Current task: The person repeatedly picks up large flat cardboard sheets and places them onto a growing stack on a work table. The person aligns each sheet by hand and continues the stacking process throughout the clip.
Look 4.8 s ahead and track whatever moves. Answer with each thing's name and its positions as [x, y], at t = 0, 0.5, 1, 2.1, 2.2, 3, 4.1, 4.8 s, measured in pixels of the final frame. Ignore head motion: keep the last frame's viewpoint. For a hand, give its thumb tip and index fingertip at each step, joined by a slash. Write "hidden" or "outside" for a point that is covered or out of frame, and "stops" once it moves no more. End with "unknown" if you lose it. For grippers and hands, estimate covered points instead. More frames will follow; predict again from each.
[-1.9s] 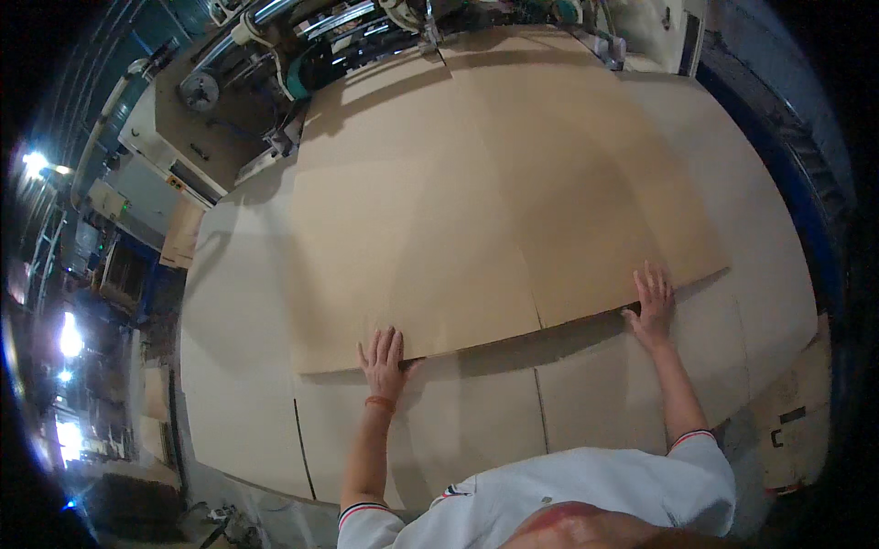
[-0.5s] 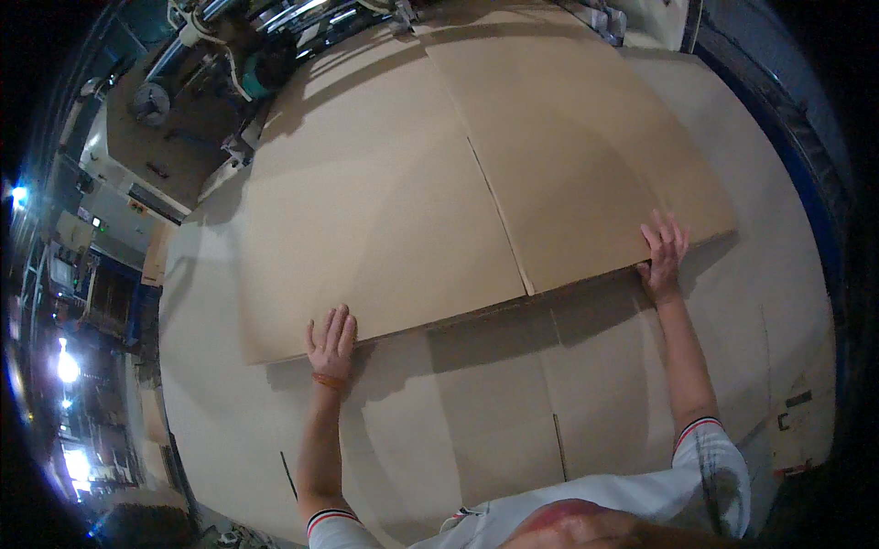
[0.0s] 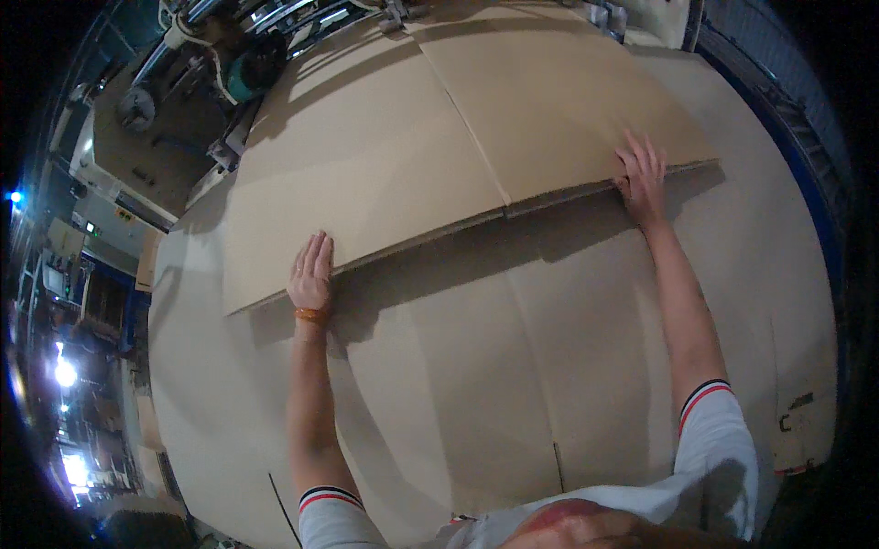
large slotted cardboard sheet: [442, 99] [425, 87] [407, 28] [407, 28] [407, 28] hidden hidden hidden
large slotted cardboard sheet: [508, 295] [508, 295] [508, 295] [486, 286] [480, 294] [464, 357] [449, 422] [471, 343]
left hand: [326, 252]/[327, 237] [311, 207]/[310, 185] [323, 222]/[297, 197] [280, 497]/[271, 511] [263, 501]/[265, 518] [217, 528]/[221, 521] outside [218, 532]/[205, 519]
right hand: [611, 174]/[619, 147] [582, 120]/[584, 97] [591, 129]/[606, 107] [712, 417]/[729, 411] [703, 416]/[721, 409] [674, 424]/[699, 410] [409, 190]/[383, 201] [778, 394]/[771, 390]

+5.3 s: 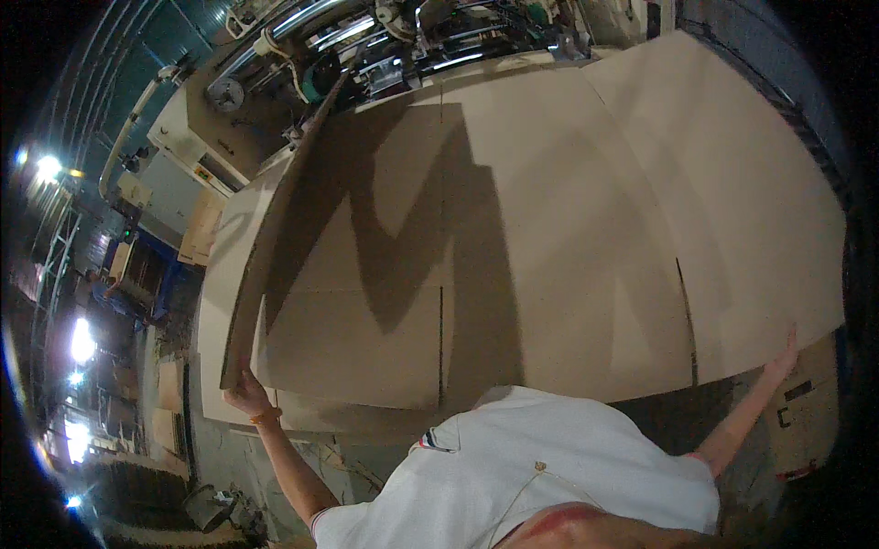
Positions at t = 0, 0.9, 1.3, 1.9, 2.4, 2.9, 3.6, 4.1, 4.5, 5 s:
large slotted cardboard sheet: [453, 226] [447, 191] [458, 202] [441, 188] [468, 178] [447, 145] [453, 142] [448, 138] [448, 128] [441, 103]
left hand: [240, 363]/[233, 358] [341, 337]/[334, 318] [415, 368]/[419, 345] [388, 357]/[388, 341] [436, 356]/[437, 341] [396, 286]/[400, 269] [394, 306]/[371, 277] [383, 284]/[365, 265] [371, 248]/[362, 231] [369, 198]/[361, 181]
right hand: [794, 331]/[789, 323] [673, 276]/[666, 250] [606, 327]/[589, 308] [615, 295]/[598, 281] [638, 299]/[624, 287] [596, 234]/[585, 221] [569, 234]/[577, 206] [562, 217]/[566, 193] [546, 188]/[550, 166] [528, 139]/[531, 123]

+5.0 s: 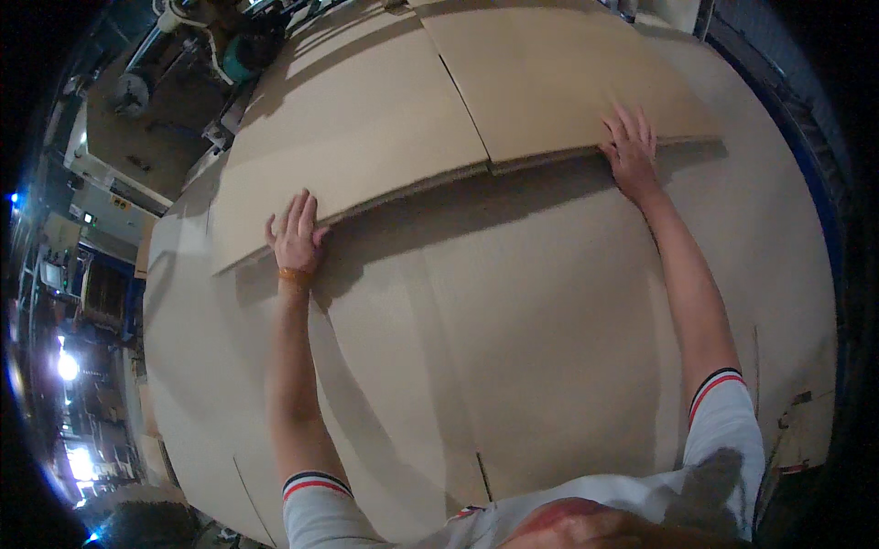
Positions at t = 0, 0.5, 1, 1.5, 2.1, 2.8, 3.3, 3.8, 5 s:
large slotted cardboard sheet: [439, 62] [415, 16] [415, 16] [415, 16] [415, 16] hidden hidden hidden hidden
large slotted cardboard sheet: [446, 281] [446, 281] [446, 281] [444, 321] [417, 362] [430, 360] [423, 402] [433, 383] [435, 383]
left hand: [326, 226]/[311, 198] [332, 198]/[310, 165] [381, 396]/[361, 366] [286, 500]/[281, 505] [250, 521]/[260, 518] [235, 536]/[227, 527] outside outside [155, 541]/[150, 530]
right hand: [602, 140]/[606, 114] [584, 112]/[604, 77] [631, 266]/[646, 224] [715, 402]/[734, 390] [715, 373]/[729, 365] [667, 410]/[685, 391] [518, 413]/[468, 417] [358, 249]/[359, 250] [789, 343]/[782, 338]

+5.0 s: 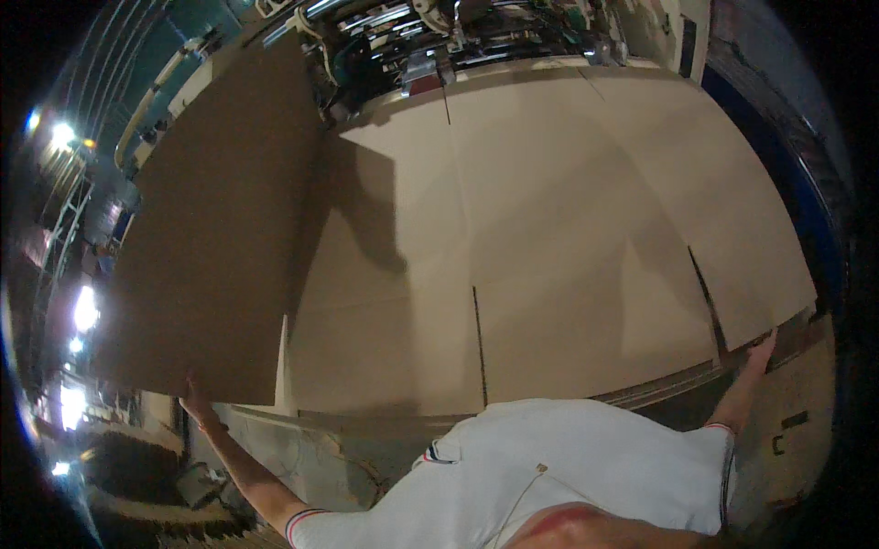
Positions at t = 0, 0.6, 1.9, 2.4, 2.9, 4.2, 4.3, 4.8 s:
large slotted cardboard sheet: [464, 233] [470, 242] [481, 186] [504, 194] [501, 187] [510, 172] [511, 172] [504, 145]
left hand: [185, 371]/[184, 364] [214, 360]/[209, 351] [316, 312]/[309, 293] [338, 318]/[329, 301] [422, 338]/[430, 319] [441, 362]/[452, 334] [440, 362]/[452, 334] [421, 285]/[430, 272]
right hand: [770, 322]/[765, 320] [801, 340]/[799, 333] [737, 267]/[745, 259] [738, 294]/[745, 278] [621, 335]/[617, 309] [655, 319]/[643, 304] [655, 320]/[643, 304] [639, 255]/[629, 243]

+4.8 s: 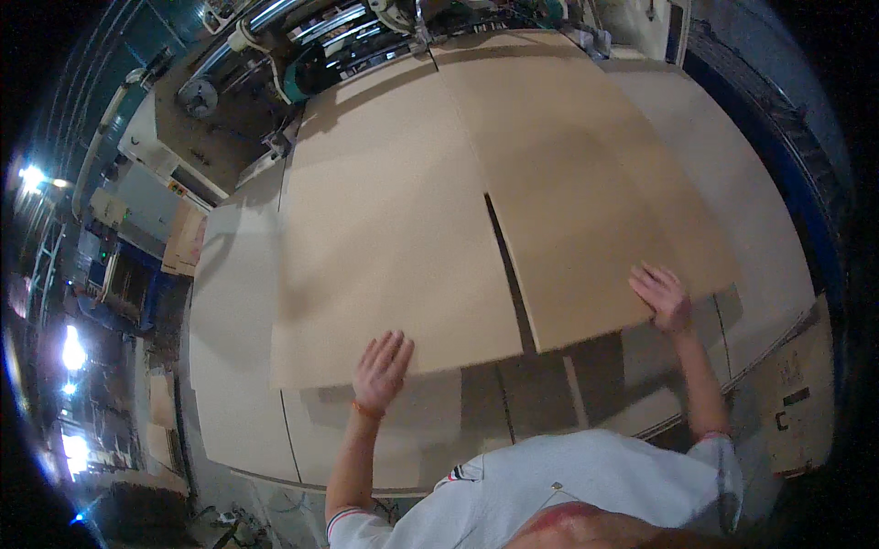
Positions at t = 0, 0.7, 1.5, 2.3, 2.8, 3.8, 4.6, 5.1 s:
large slotted cardboard sheet: [477, 172] [480, 170] [462, 108] [417, 62] [417, 62] [417, 62] hidden hidden
large slotted cardboard sheet: [488, 398] [488, 398] [488, 398] [488, 398] [488, 398] [440, 293] [468, 293] [469, 300]
left hand: [402, 356]/[411, 342] [415, 345]/[394, 314] [383, 226]/[384, 202] [390, 227]/[374, 207] [395, 411]/[366, 400] [268, 469]/[277, 461] [277, 493]/[275, 486] [377, 503]/[374, 483]
right hand: [643, 293]/[631, 281] [600, 300]/[616, 260] [561, 177]/[574, 136] [552, 173]/[566, 143] [608, 353]/[617, 329] [684, 346]/[690, 347] [610, 305]/[609, 298] [450, 181]/[458, 189]

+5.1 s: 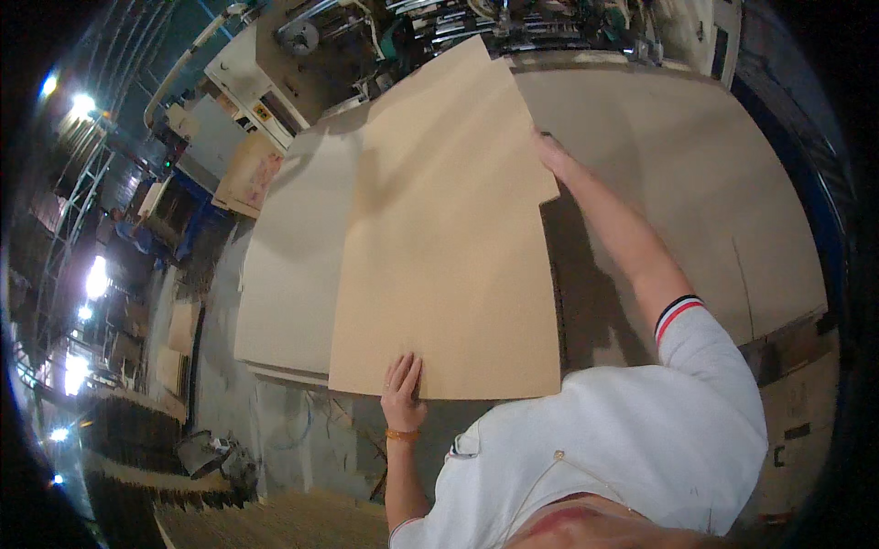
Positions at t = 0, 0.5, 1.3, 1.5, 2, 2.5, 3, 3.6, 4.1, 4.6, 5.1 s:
large slotted cardboard sheet: [529, 220] [520, 224] [546, 191] [543, 188] [541, 206] [548, 213] [540, 191] [558, 166] [558, 159] [547, 119] [548, 122]
left hand: [413, 388]/[419, 359] [339, 350]/[332, 337] [266, 289]/[257, 282] [245, 312]/[237, 306] [252, 319]/[248, 309] [276, 302]/[273, 295] [318, 292]/[316, 282] [466, 313]/[474, 296] [465, 305]/[473, 291] [460, 235]/[467, 221] [471, 262]/[459, 231]
right hand: [528, 121]/[531, 135] [573, 167]/[559, 174] [752, 326]/[756, 335] [788, 332]/[780, 329] [808, 331]/[804, 324] [774, 365]/[776, 360] [759, 304]/[762, 281] [675, 303]/[666, 279] [675, 298]/[666, 280] [667, 214]/[656, 198] [641, 234]/[658, 207]

